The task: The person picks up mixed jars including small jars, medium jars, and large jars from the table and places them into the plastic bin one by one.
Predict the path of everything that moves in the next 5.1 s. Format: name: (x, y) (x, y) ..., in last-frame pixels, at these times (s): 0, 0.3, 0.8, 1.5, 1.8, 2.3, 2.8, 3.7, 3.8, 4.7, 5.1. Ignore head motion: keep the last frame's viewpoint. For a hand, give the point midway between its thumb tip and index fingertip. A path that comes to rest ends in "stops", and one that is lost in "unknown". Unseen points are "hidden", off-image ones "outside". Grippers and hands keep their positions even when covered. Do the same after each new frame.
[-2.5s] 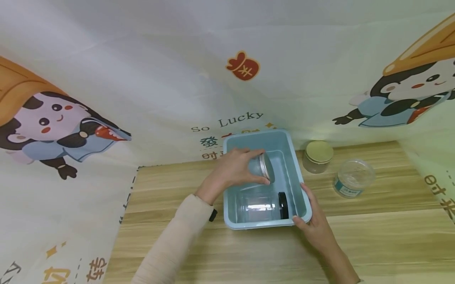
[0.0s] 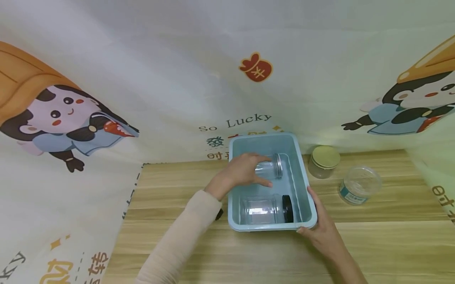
left hand: (264, 170) (262, 169) (256, 168) (247, 169) (241, 170) (239, 174) (236, 174) (234, 178) stops
right hand: (291, 203) (298, 205) (303, 197) (318, 193) (328, 188) (335, 185) (345, 183) (350, 184) (351, 184) (349, 182) (348, 180)

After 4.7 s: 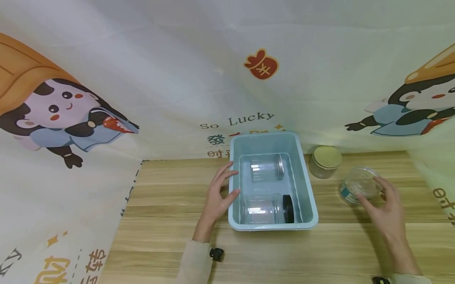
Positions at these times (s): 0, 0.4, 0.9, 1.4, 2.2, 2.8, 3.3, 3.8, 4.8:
clear jar with teal label: (360, 185) (360, 186) (360, 187) (360, 185) (360, 181) (355, 175) (340, 170) (328, 166) (300, 159)
right hand: (350, 183) (350, 181) (350, 180) (351, 178) (350, 173) (346, 168) (330, 163) (317, 160) (288, 155)

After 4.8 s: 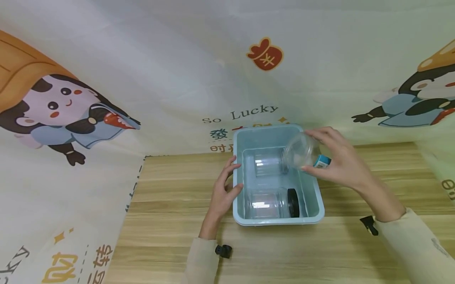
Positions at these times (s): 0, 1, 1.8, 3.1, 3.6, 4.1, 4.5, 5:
clear jar with teal label: (306, 154) (294, 154) (285, 160) (273, 170) (270, 175) stops
right hand: (293, 150) (279, 150) (267, 156) (255, 167) (256, 167) (263, 164) (271, 160) (278, 157)

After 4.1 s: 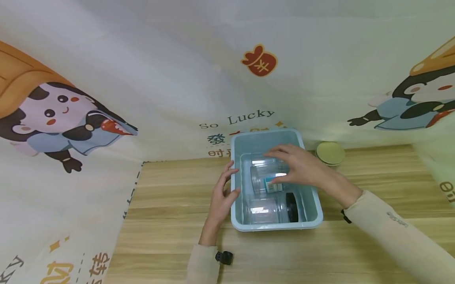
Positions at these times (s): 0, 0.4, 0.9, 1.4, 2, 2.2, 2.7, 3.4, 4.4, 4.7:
right hand: (260, 168) (269, 164) (275, 161) (287, 155) (301, 152) (303, 154) (309, 157) (320, 158) stops

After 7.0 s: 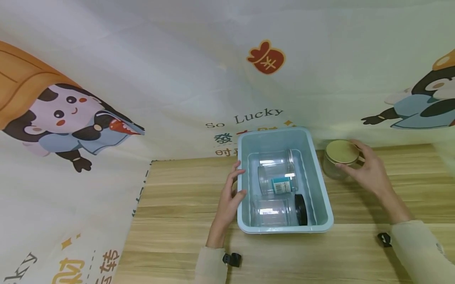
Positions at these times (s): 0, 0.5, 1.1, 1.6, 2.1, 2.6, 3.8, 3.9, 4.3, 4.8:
clear jar with gold lid: (340, 159) (342, 160) (344, 157) (346, 154) (345, 153) (344, 151) (329, 142) (328, 141) (318, 139) (306, 139)
right hand: (329, 152) (333, 151) (334, 150) (335, 148) (332, 147) (329, 145) (312, 140) (310, 140) (301, 138) (290, 138)

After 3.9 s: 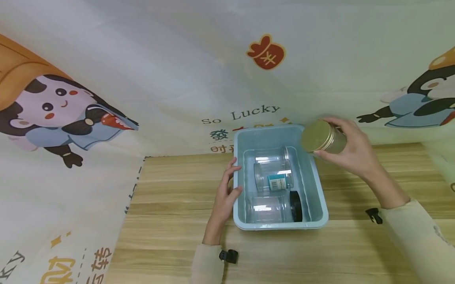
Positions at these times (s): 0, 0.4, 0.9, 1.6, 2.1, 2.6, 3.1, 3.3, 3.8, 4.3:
clear jar with gold lid: (324, 139) (315, 137) (303, 136) (288, 137) (281, 139) (279, 140) (273, 140) (273, 141) (271, 144) (269, 144)
right hand: (307, 137) (298, 135) (287, 135) (273, 137) (266, 139) (261, 141) (255, 142) stops

